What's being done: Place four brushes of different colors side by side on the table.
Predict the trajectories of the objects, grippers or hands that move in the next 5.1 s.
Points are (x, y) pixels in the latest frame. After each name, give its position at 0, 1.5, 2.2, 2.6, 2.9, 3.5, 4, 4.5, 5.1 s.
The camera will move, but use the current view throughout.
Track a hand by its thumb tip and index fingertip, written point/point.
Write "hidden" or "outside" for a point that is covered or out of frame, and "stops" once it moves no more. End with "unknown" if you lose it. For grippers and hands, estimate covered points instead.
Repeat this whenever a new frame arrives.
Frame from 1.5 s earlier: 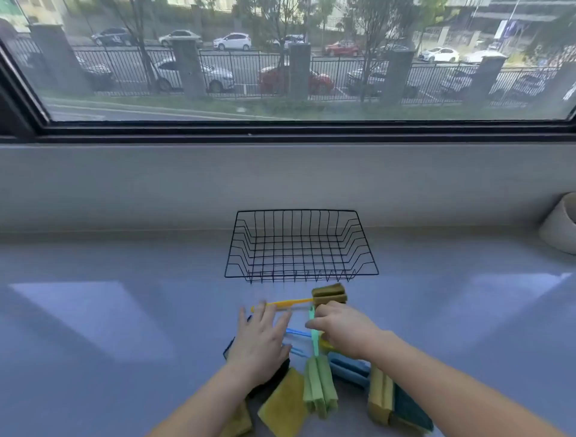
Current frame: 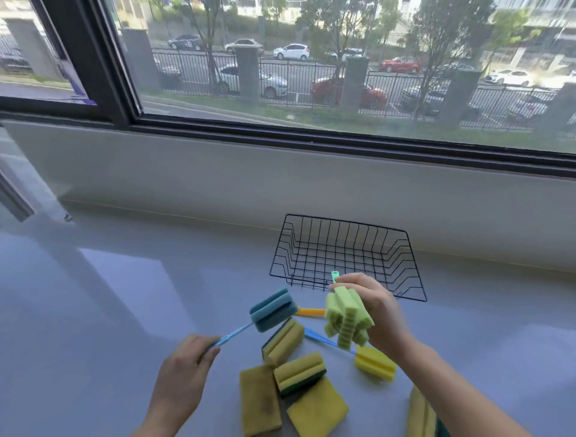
teal sponge brush with light blue handle: (255, 322) (138, 308) stops
green sponge brush with green handle: (344, 308) (193, 292) (177, 308) (171, 307) (170, 308) (166, 305) stops
brown sponge brush with orange handle: (315, 313) (315, 313) (315, 313) (315, 313) (315, 313) (315, 313) (315, 313) (353, 310) (352, 311)
yellow sponge brush with blue handle: (357, 354) (357, 354) (357, 354) (357, 354) (357, 354) (357, 354) (357, 354) (351, 358) (364, 370)
left hand: (214, 349)/(221, 345) (114, 344)/(126, 348) (126, 352)/(124, 342) (124, 358)/(130, 345) (123, 357)/(129, 344) (150, 343)/(147, 325) (230, 316)/(228, 297) (314, 307)/(317, 305) (314, 308)/(317, 311)
right hand: (342, 302)/(331, 291) (198, 304)/(199, 310) (184, 333)/(191, 331) (170, 340)/(177, 334) (162, 343)/(170, 336) (200, 317)/(203, 313) (272, 309)/(274, 300) (356, 350)/(352, 356) (344, 344)/(340, 351)

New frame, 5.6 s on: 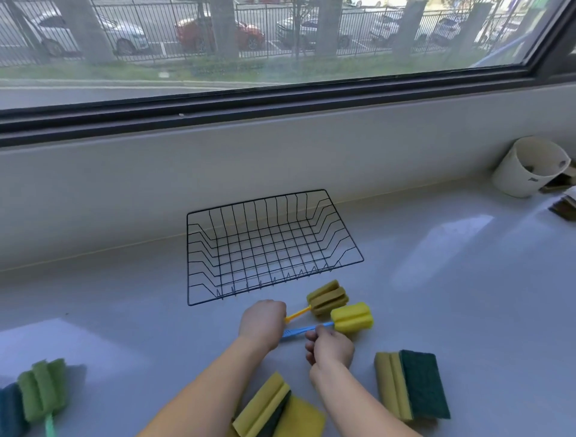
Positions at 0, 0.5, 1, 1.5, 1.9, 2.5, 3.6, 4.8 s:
brown sponge brush with orange handle: (311, 307) (324, 280) (284, 254) (181, 277) (112, 352) (91, 389) stops
yellow sponge brush with blue handle: (334, 323) (360, 295) (355, 260) (296, 243) (211, 275) (153, 340) (131, 364) (119, 373)
left hand: (269, 319)/(276, 318) (298, 296)/(300, 300) (267, 288)/(270, 290) (168, 332)/(172, 335) (110, 416)/(112, 417) outside outside/(84, 433) (124, 423)/(122, 396)
right hand: (319, 330)/(311, 335) (353, 305)/(347, 309) (352, 275)/(349, 278) (286, 272)/(281, 275) (193, 316)/(192, 322) (143, 368)/(146, 376) (128, 385)/(129, 393) (162, 375)/(162, 361)

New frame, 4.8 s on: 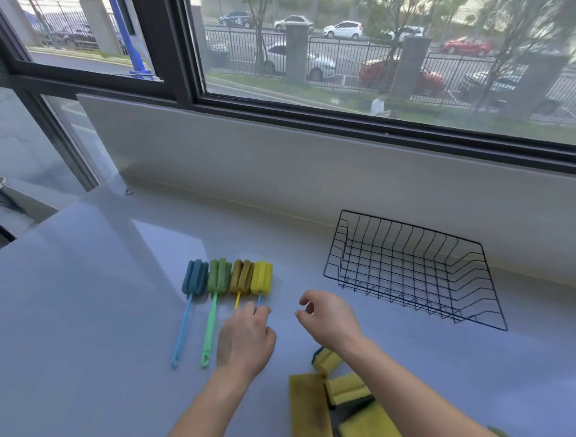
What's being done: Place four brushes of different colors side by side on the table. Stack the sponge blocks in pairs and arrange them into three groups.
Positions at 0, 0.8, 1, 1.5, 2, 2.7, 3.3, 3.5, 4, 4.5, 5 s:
yellow sponge block with green pad: hidden outside outside outside outside outside outside outside outside (491, 426) (491, 426)
yellow sponge block with green pad: outside outside outside outside outside outside outside outside (507, 409) (506, 406) (526, 415)
yellow sponge block with dark green pad: (347, 389) (347, 389) (347, 389) (347, 389) (347, 389) (347, 389) (347, 389) (347, 389) (347, 389) (347, 389) (373, 386)
left hand: (266, 322)/(268, 306) (382, 405)/(384, 387) outside/(433, 428) outside outside/(470, 423) outside outside outside (497, 408)/(503, 418) (481, 401)/(458, 379) (382, 391)/(378, 373)
right hand: (301, 308)/(300, 300) (475, 427)/(473, 412) outside outside outside outside/(505, 416) outside/(535, 425) outside (521, 416)/(506, 409) (531, 410)/(530, 401) (479, 406)/(477, 389)

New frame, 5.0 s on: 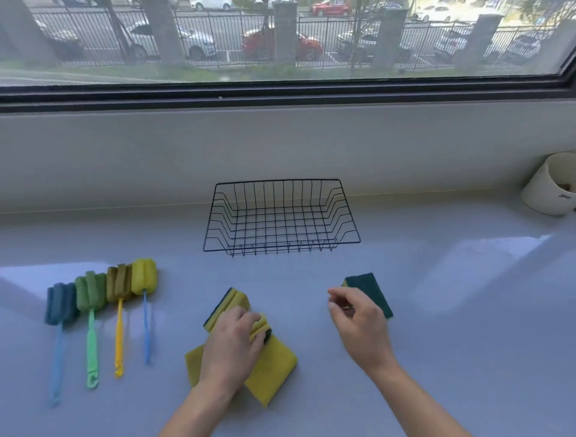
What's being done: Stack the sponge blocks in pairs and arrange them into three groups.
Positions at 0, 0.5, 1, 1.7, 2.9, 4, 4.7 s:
yellow sponge block with dark green pad: (259, 329) (255, 334) (278, 337) (283, 370) (300, 358) (329, 329) (308, 318)
bright yellow sponge block with dark green pad: (271, 369) (261, 372) (321, 354) (289, 327) (301, 325) (329, 302) (329, 302)
left hand: (264, 330)/(261, 316) (237, 343)/(246, 326) (268, 334)/(260, 326) (272, 328)/(274, 324) (298, 332)/(289, 318) (322, 301)/(312, 293) (279, 307)/(273, 289)
right hand: (332, 307)/(328, 295) (249, 405)/(273, 336) (319, 376)/(320, 321) (300, 340)/(305, 329) (309, 334)/(313, 327) (377, 306)/(377, 288) (338, 305)/(339, 290)

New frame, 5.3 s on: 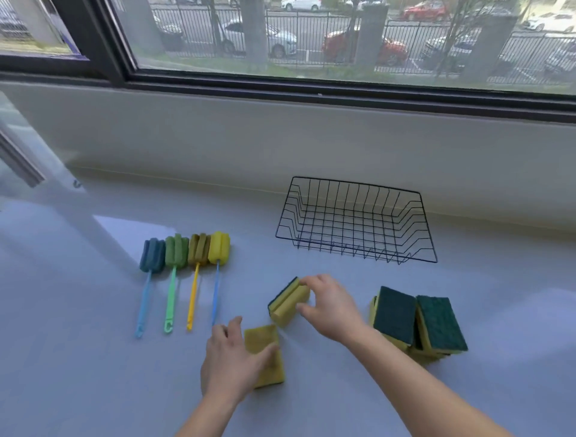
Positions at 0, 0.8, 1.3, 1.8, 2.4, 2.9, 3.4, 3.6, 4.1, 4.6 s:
yellow sponge block with dark green pad: (375, 317) (375, 317) (375, 317) (375, 317) (375, 317) (375, 317) (375, 317) (375, 317) (375, 317) (399, 344)
stained yellow sponge block with green pad: (265, 356) (250, 344) (243, 361) (251, 379) (266, 375) (300, 352) (341, 325) (349, 323) (352, 327) (359, 335)
yellow sponge block with green pad: (289, 302) (307, 321) (270, 328) (259, 348) (266, 344) (301, 324) (347, 300) (355, 300) (355, 304) (360, 309)
left hand: (274, 340)/(239, 316) (237, 338)/(238, 318) (238, 348)/(236, 336) (224, 332)/(237, 340) (273, 345)/(261, 330) (306, 328)/(294, 306) (355, 301)/(342, 285) (361, 300)/(353, 288) (357, 306)/(345, 283) (364, 315)/(348, 293)
right hand: (299, 303)/(299, 280) (306, 340)/(303, 299) (269, 357)/(267, 304) (272, 372)/(252, 315) (274, 335)/(276, 327) (332, 313)/(335, 299) (401, 299)/(400, 285) (408, 303)/(407, 290) (447, 309)/(460, 305) (435, 323)/(441, 322)

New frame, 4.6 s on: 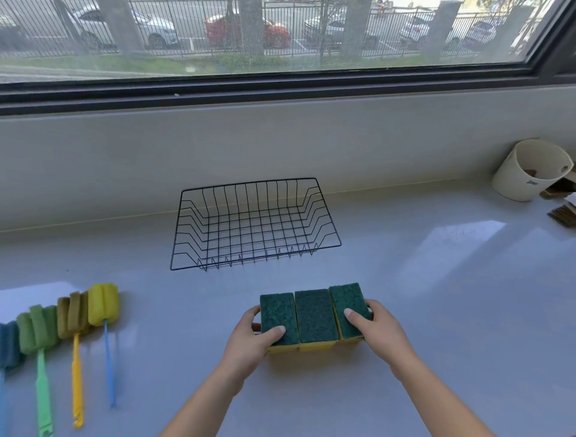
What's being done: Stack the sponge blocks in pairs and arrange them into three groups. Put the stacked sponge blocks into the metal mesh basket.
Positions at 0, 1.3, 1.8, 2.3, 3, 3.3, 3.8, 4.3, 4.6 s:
yellow sponge block with green pad: (350, 340) (341, 332) stops
yellow sponge block with green pad: (350, 311) (337, 312) stops
yellow sponge block with dark green pad: (318, 348) (313, 350) (313, 350) (313, 350) (309, 348) (304, 348) (302, 347) (273, 302) (261, 268)
bright yellow sponge block with dark green pad: (316, 316) (314, 315) (314, 315) (314, 315) (309, 317) (307, 320) (304, 320) (286, 285) (275, 257)
stained yellow sponge block with green pad: (282, 350) (280, 353) (280, 353) (280, 353) (284, 351) (280, 350) (264, 345) (235, 317) (215, 278)
yellow sponge block with green pad: (279, 319) (277, 321) (277, 321) (277, 321) (280, 322) (274, 320) (257, 316) (225, 286) (207, 247)
left hand: (282, 326)/(264, 305) (252, 319)/(240, 305) (210, 359)/(205, 340) (281, 361)/(253, 289) (283, 351)/(280, 294) (279, 349)/(275, 294) (266, 345)/(254, 289) (233, 317)/(218, 256) (210, 276)/(203, 217)
right hand: (348, 309)/(354, 303) (344, 297)/(353, 276) (293, 303)/(289, 275) (307, 356)/(298, 273) (309, 345)/(293, 285) (307, 343)/(286, 282) (309, 334)/(285, 289) (289, 312)/(268, 258) (277, 279)/(254, 228)

